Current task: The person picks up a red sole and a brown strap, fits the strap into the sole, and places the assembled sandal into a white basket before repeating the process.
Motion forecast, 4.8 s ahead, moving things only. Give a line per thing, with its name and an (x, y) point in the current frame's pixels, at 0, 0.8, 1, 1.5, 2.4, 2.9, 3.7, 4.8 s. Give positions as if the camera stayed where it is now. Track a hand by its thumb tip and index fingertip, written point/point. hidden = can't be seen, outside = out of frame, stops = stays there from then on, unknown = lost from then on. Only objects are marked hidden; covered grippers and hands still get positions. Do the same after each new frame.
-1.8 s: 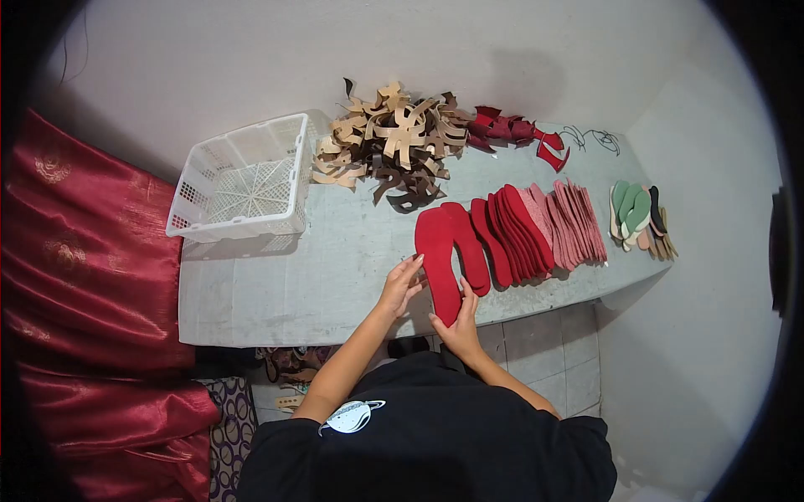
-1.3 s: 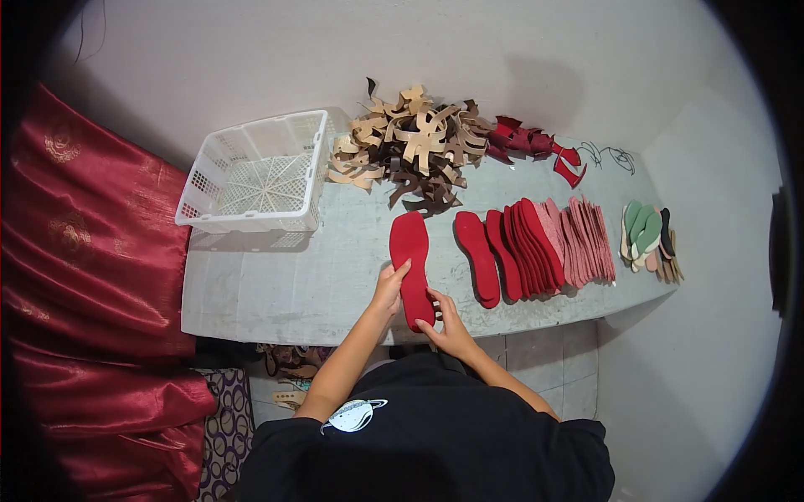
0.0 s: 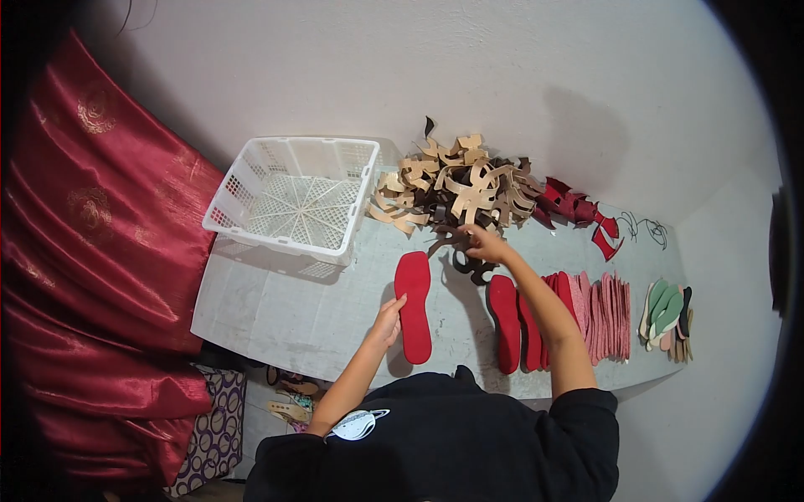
red sandal sole: (413, 307) (439, 318) (433, 318) (438, 320) (436, 321) (438, 323) (436, 324) (428, 321)
dark brown H-shaped strap: (459, 245) (436, 238) (442, 268) (441, 283) (440, 289) (441, 291) (438, 294) (425, 293)
left hand: (403, 294)/(413, 294) (427, 300)/(446, 305) (420, 294)/(440, 298) (424, 303)/(443, 303) (409, 280)/(441, 291) (410, 288)/(441, 298) (437, 305)/(443, 302) (427, 297)/(427, 290)
right hand: (470, 253)/(460, 231) (469, 268)/(461, 246) (475, 304)/(469, 284) (479, 323)/(474, 302) (477, 329)/(475, 305) (477, 330)/(476, 306) (474, 334)/(471, 311) (467, 334)/(468, 308)

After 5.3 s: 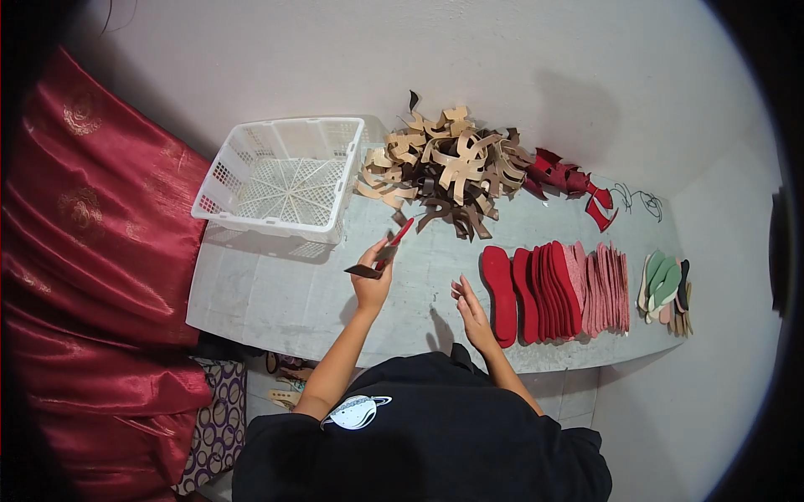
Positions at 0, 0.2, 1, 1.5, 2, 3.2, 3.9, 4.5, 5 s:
red sandal sole: (393, 245) (381, 279) (388, 301) stops
dark brown H-shaped strap: (373, 264) (401, 260) (406, 289) stops
left hand: (393, 256)/(386, 243) (393, 276)/(397, 265) (408, 303)/(410, 292) (417, 315)/(414, 292) (408, 332)/(414, 298) (415, 318)/(415, 297) (416, 318)/(411, 293) stops
right hand: (459, 301)/(462, 277) (459, 301)/(463, 279) (446, 322)/(441, 301) (443, 323)/(431, 307) (438, 319)/(429, 312) (432, 299)/(424, 293) (417, 293)/(414, 284) (427, 304)/(448, 275) (423, 301)/(460, 266)

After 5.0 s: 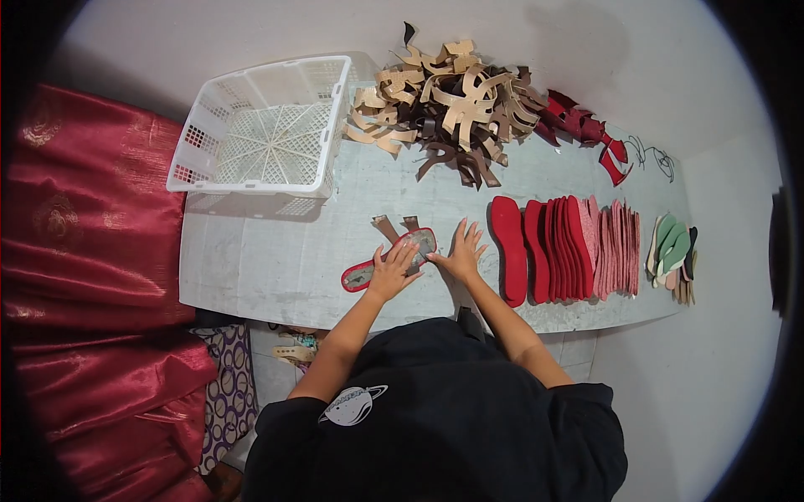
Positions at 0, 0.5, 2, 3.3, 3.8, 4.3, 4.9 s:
red sandal sole: (389, 260) (389, 261) (391, 259) (391, 268) (393, 272) (399, 280) (398, 280)
dark brown H-shaped strap: (406, 242) (404, 242) (412, 254) (412, 255) (413, 258) (423, 272) (421, 273)
left hand: (420, 275)/(417, 246) (416, 277)/(417, 247) (423, 231)/(418, 223) (418, 250)/(421, 238) (423, 256)/(423, 246) (427, 284)/(435, 268) (409, 300)/(407, 271)
right hand: (427, 259)/(466, 218) (425, 257)/(475, 219) (425, 259)/(475, 218) (428, 262)/(431, 224) (432, 265)/(418, 234) (436, 285)/(433, 251) (436, 285)/(429, 253)

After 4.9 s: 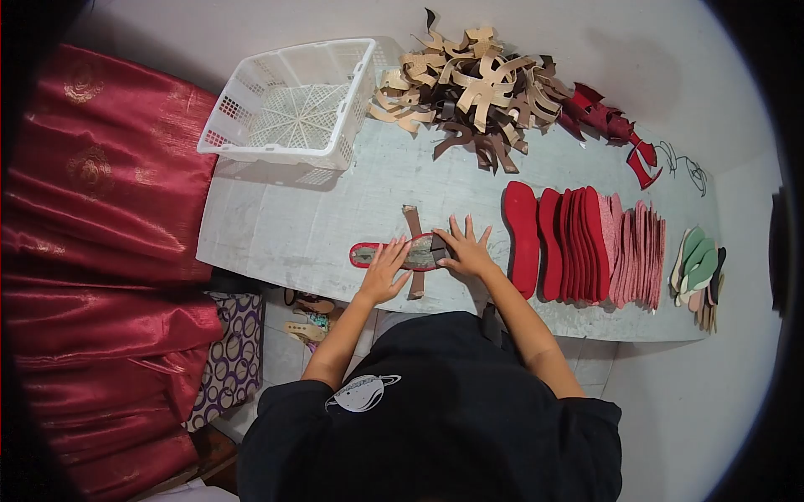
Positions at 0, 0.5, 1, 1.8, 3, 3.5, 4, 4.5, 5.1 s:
left hand: (409, 275)/(410, 245) (415, 291)/(409, 245) (426, 282)/(406, 239) (430, 268)/(401, 216) (425, 249)/(416, 246) (426, 250)/(414, 245) (426, 250)/(398, 215) (428, 249)/(416, 225) (427, 249)/(421, 232)

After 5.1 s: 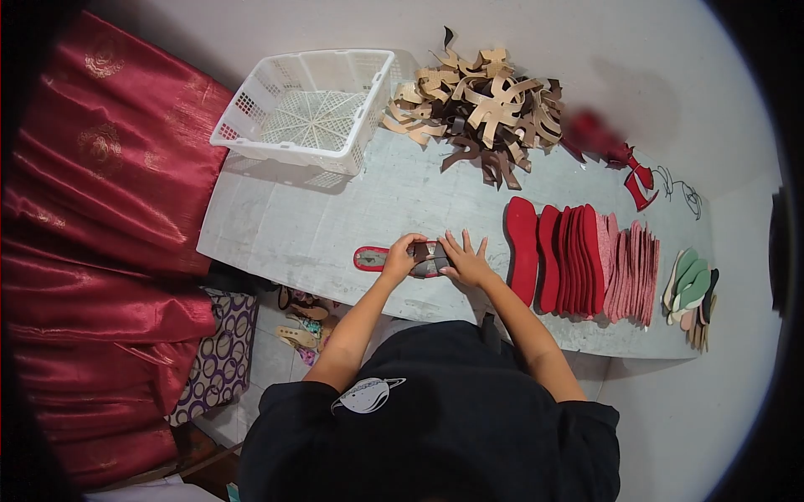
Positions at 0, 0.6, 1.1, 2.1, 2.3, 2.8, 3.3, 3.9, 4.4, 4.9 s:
left hand: (430, 256)/(425, 240) (420, 257)/(430, 246) (425, 258)/(430, 251) (424, 263)/(428, 251) (432, 275)/(429, 254) (429, 281)/(431, 254) (430, 280)/(436, 254) (431, 271)/(436, 249) (430, 268)/(434, 244) (420, 260)/(431, 242)

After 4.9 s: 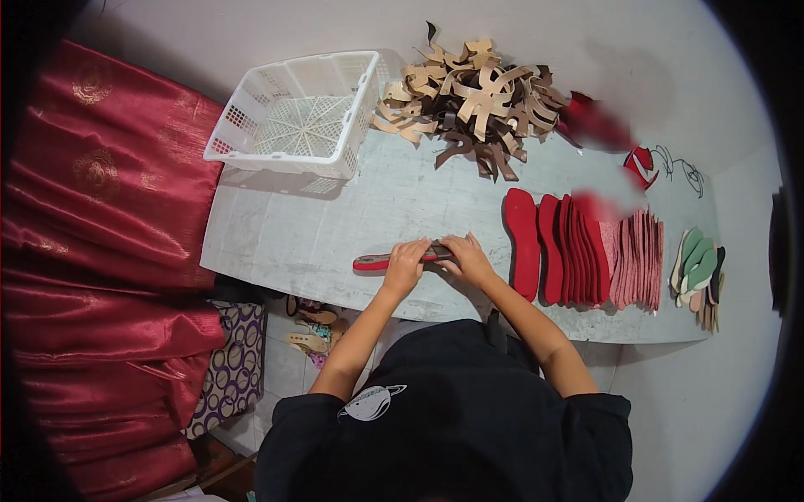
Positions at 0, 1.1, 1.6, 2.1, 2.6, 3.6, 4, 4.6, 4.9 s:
red sandal sole: (403, 259) (408, 254) (363, 231) (308, 235) (283, 239) (336, 202) (345, 198) (345, 195) (330, 182)
dark brown H-shaped strap: (433, 252) (414, 228) (363, 201) (298, 204) (268, 209) (322, 174) (334, 174) (335, 171) (333, 167)
white plastic basket: (298, 117) (298, 117) (298, 117) (298, 117) (293, 124) (283, 221) (277, 220) (262, 213) (268, 214)
left hand: (419, 260)/(429, 241) (411, 229)/(409, 219) (363, 203)/(358, 190) (300, 205)/(292, 194) (268, 210)/(262, 202) (321, 173)/(316, 173) (334, 173)/(328, 174) (335, 171)/(329, 171) (334, 166)/(327, 168)
right hand: (442, 265)/(443, 242) (420, 229)/(415, 213) (370, 197)/(366, 187) (332, 155)/(359, 147) (339, 156)/(349, 136) (394, 243)/(389, 206) (387, 227)/(383, 189) (368, 213)/(366, 179) (332, 219)/(319, 195)

